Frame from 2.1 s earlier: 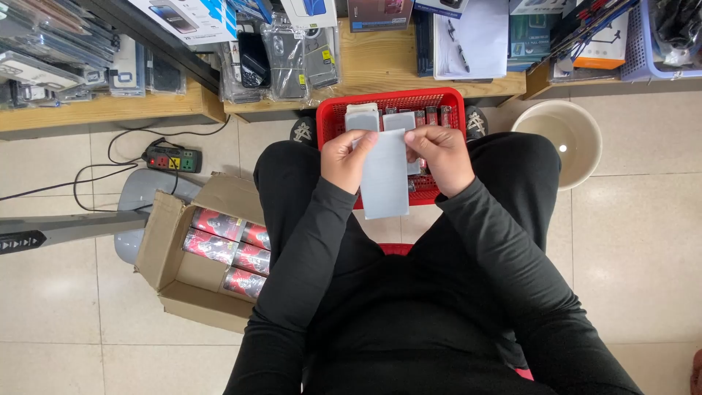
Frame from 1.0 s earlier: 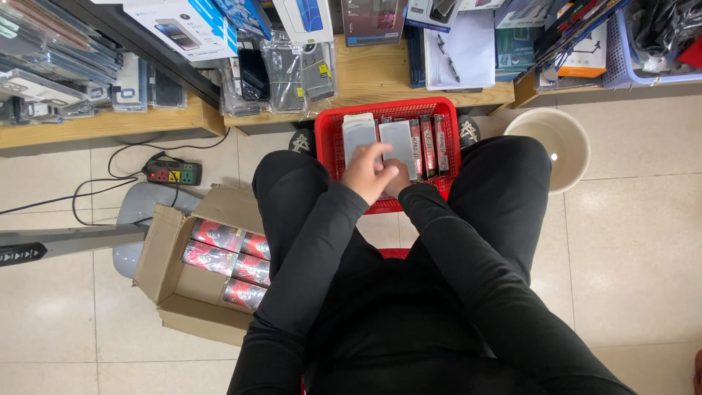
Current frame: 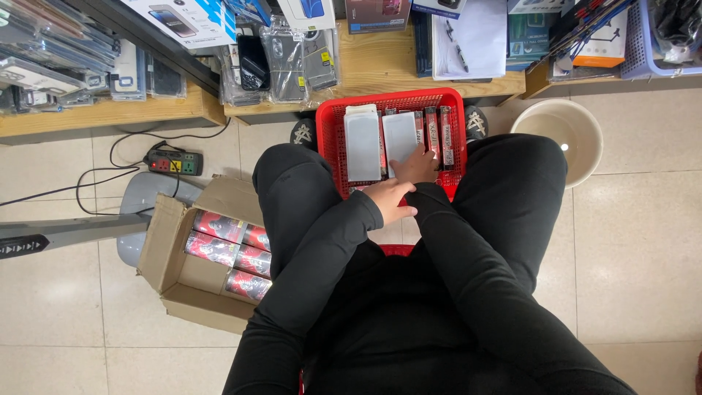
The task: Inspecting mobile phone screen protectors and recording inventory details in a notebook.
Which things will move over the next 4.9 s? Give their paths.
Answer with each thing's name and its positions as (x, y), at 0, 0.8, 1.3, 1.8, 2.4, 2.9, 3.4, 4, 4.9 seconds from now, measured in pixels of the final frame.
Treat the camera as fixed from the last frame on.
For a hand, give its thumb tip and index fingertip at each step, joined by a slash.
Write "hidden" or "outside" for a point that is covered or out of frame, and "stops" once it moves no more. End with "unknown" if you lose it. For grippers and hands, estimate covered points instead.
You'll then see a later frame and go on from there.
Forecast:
white protective sleeve: (400, 140) (410, 142) (408, 144) (403, 126) hidden hidden outside hidden outside
black glass screen protector with eagle logo: hidden hidden hidden hidden hidden (361, 58) (373, 69) (432, 99) (435, 105)
left hand: (416, 210)/(413, 190) (410, 190)/(404, 171) (414, 204)/(411, 184) (391, 149)/(376, 128) (337, 51)/(398, 50) (326, 95)/(407, 119) (352, 110)/(392, 107) (391, 130)/(453, 156) (401, 140)/(451, 171)
right hand: (392, 161)/(419, 150) (410, 150)/(412, 153) (423, 155)/(425, 154) (419, 133)/(421, 133) (390, 124)/(388, 143) (379, 153)/(374, 158) (424, 101)/(411, 112) (472, 99)/(416, 72) (479, 101)/(426, 68)

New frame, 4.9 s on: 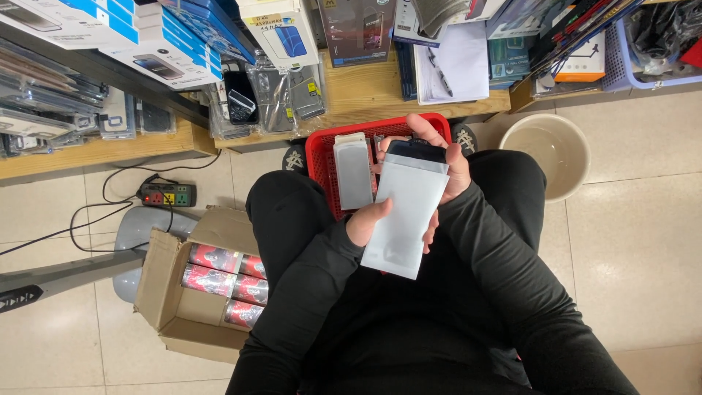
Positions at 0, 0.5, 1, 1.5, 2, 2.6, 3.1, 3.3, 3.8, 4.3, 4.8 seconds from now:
white protective sleeve: (404, 216) (415, 222) (414, 229) (400, 228) (387, 255) (379, 200) (379, 198) (377, 217) (365, 222) (344, 209) (342, 209)
black glass screen protector with eagle logo: (417, 151) (455, 133) (456, 130) (429, 155) (387, 198) (376, 129) (384, 141) (382, 160) (368, 164) (344, 145) (334, 146)
left hand: (384, 192)/(436, 219) (407, 216)/(442, 231) (411, 226)/(449, 214) (394, 176)/(441, 185) (361, 181)/(406, 173) (341, 119)/(358, 119) (358, 127)/(381, 113) (355, 147)/(376, 131) (337, 152)/(370, 134) (305, 132)/(365, 119) (296, 127)/(357, 120)
right hand: (459, 148)/(406, 115) (516, 94)/(473, 71) (515, 82)/(478, 70) (482, 96)/(440, 85) (432, 138)/(396, 129) (432, 105)/(421, 43) (398, 122)/(395, 64) (397, 148)/(388, 94) (384, 154)/(378, 105) (362, 207)/(340, 171) (356, 220)/(332, 189)

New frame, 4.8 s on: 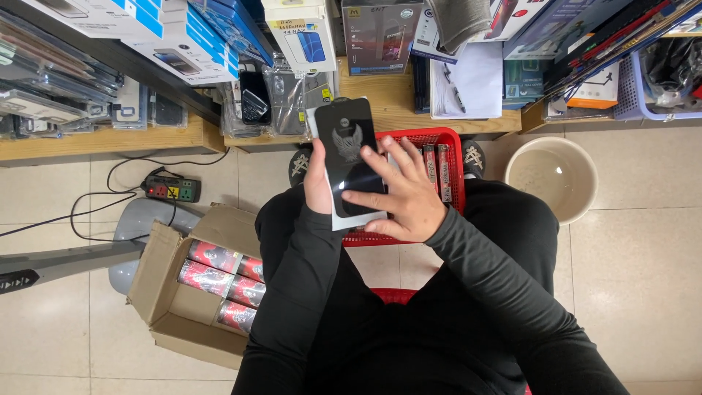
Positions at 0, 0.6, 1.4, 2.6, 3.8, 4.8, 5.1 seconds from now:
white protective sleeve: (353, 221) (373, 232) (373, 240) (371, 236) (357, 158) (337, 207) (332, 199)
black glass screen protector with eagle logo: (350, 157) (379, 172) (387, 183) (382, 182) (385, 180) (326, 146) (313, 142)
left hand: (314, 135)/(375, 132) (357, 163)/(387, 140) (348, 167)/(386, 150) (353, 157)/(374, 151) (340, 163)/(362, 144) (288, 133)/(327, 117) (271, 134)/(309, 111)
right hand: (367, 233)/(344, 200) (403, 195)/(393, 137) (405, 184)/(387, 138) (383, 206)/(365, 159) (408, 168)/(406, 117) (393, 194)/(364, 170) (402, 200)/(364, 184)

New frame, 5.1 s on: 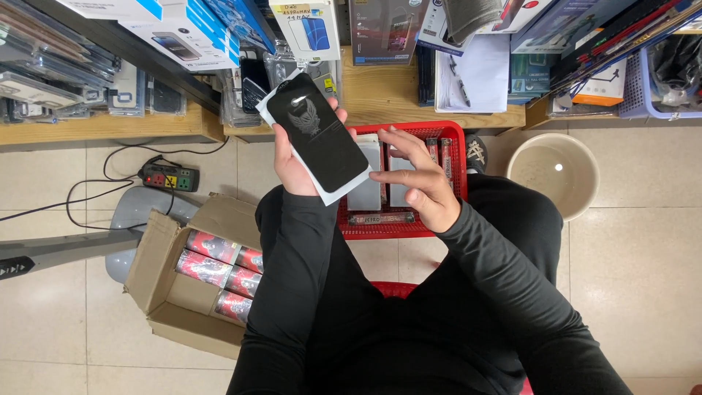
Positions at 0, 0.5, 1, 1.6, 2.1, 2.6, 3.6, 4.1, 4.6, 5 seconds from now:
white protective sleeve: (336, 192) (345, 199) (348, 203) (348, 201) (338, 166) (376, 176) (325, 205) (336, 213) (340, 218) (347, 222)
black glass screen protector with eagle logo: (317, 133) (340, 143) (329, 147) (343, 146) (350, 148) (345, 148) (334, 148) (341, 148) (348, 154) (363, 168)
left hand: (274, 123)/(314, 101) (304, 128)/(358, 109) (286, 133)/(345, 114) (306, 135)/(356, 120) (333, 135)/(349, 110) (399, 181)/(386, 109) (291, 123)/(353, 101) (303, 134)/(347, 111) (311, 136)/(362, 122) (327, 149)/(386, 141)
right hand: (409, 194)/(369, 177) (376, 246)/(352, 204) (388, 234)/(370, 190) (375, 239)/(359, 200) (380, 240)/(358, 203) (404, 206)/(381, 162) (349, 247)/(329, 215) (377, 201)/(360, 160) (406, 150)/(412, 143) (434, 153)/(444, 180)

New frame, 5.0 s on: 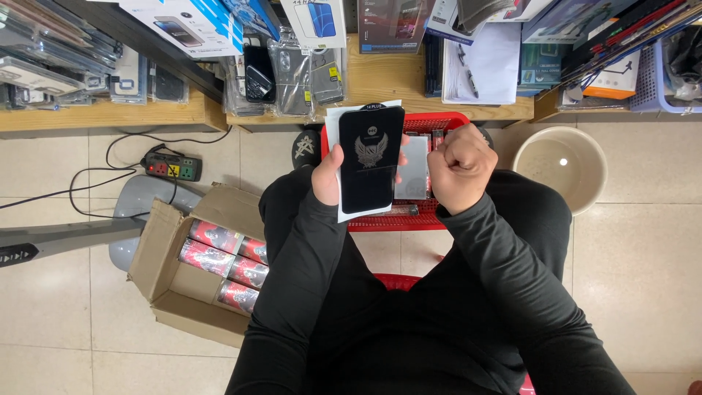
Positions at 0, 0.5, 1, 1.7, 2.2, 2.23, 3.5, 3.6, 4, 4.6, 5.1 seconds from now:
white protective sleeve: (353, 214) (400, 158) (393, 163) (386, 159) (394, 164) (393, 164) (390, 162) (390, 162) (392, 161) (393, 163) (396, 166)
black glass screen protector with eagle logo: (370, 159) (411, 150) (454, 151) (457, 156) (456, 150) (456, 150) (445, 149) (445, 150) (447, 151) stops
left hand: (333, 139)/(394, 132) (425, 171)/(409, 112) (395, 139)/(389, 107) (387, 123)/(387, 133) (393, 132)/(399, 139) (394, 133)/(399, 139) (390, 133)/(394, 144) (390, 131)/(393, 141) (393, 132)/(389, 130) (387, 135)/(354, 95) (396, 140)/(394, 130)
right hand: (442, 145)/(451, 172) (420, 154)/(435, 96) (504, 105)/(449, 73) (512, 120)/(444, 96) (508, 110)/(442, 90) (507, 110)/(442, 89) (489, 111)/(435, 92) (489, 114)/(438, 92) (497, 109)/(441, 85) (498, 112)/(437, 88) (500, 117)/(436, 93)

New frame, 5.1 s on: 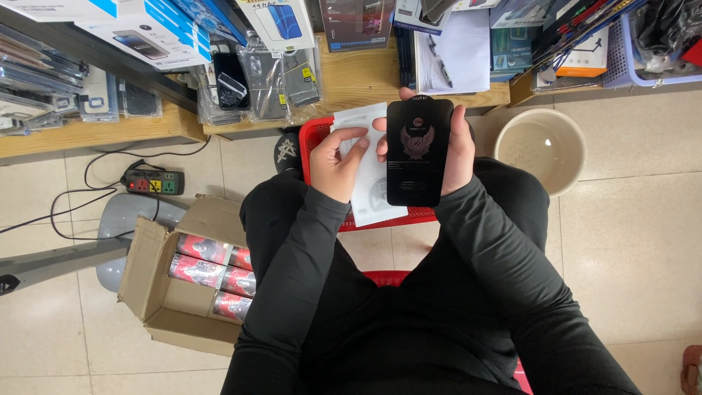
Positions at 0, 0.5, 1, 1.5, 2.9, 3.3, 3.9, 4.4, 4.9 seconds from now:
black glass screen protector with eagle logo: (418, 151) (416, 149) (413, 147) (424, 141) (433, 142) (447, 117) (428, 112) (416, 124) (379, 130)
left hand: (367, 140)/(364, 130) (367, 139)/(364, 130) (360, 136)/(320, 96) (371, 148)/(364, 142) (370, 142)/(367, 140) (370, 142)/(369, 139) (376, 147)/(374, 139) (383, 152)/(382, 145) (379, 146)/(375, 146)
right hand: (465, 109)/(401, 90) (457, 103)/(397, 88) (454, 99)/(397, 88) (460, 106)/(421, 73) (480, 100)/(421, 75) (511, 85)/(481, 45) (485, 83)/(468, 69) (446, 96)/(463, 72) (384, 143)/(382, 109)

